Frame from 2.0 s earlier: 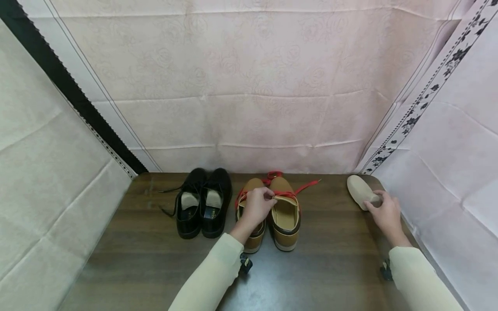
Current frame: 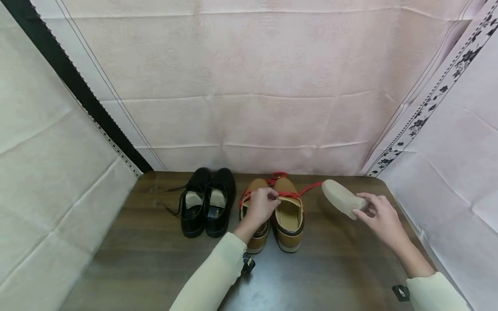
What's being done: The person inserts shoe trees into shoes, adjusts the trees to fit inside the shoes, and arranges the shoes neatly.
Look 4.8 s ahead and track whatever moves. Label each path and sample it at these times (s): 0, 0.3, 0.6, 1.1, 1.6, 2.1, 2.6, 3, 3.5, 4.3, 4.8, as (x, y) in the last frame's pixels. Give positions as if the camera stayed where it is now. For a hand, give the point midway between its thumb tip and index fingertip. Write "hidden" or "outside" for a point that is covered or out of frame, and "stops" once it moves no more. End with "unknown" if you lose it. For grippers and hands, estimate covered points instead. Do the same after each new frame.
beige shoe tree: (342, 199) (340, 200) (335, 203) (325, 205) (320, 211) (313, 216) (306, 220) (300, 220) (296, 217) (291, 214) (289, 213)
right hand: (354, 204) (352, 205) (347, 207) (339, 210) (334, 214) (327, 219) (319, 221) (311, 221) (304, 218) (296, 209) (292, 210)

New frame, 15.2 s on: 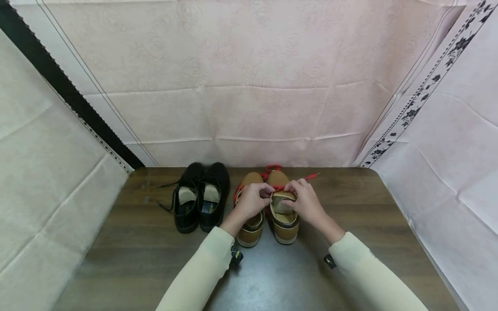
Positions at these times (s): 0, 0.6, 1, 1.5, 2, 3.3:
tan left shoe with red laces: (250, 214) (250, 214) (250, 214) (250, 210) (250, 210) (248, 198)
tan right shoe with red laces: (283, 207) (283, 207) (283, 207) (283, 208) (283, 208) (274, 196)
left hand: (272, 196) (261, 191) (239, 198) (237, 206) (237, 206) (235, 193)
right hand: (281, 197) (291, 198) (295, 205) (294, 207) (292, 208) (282, 193)

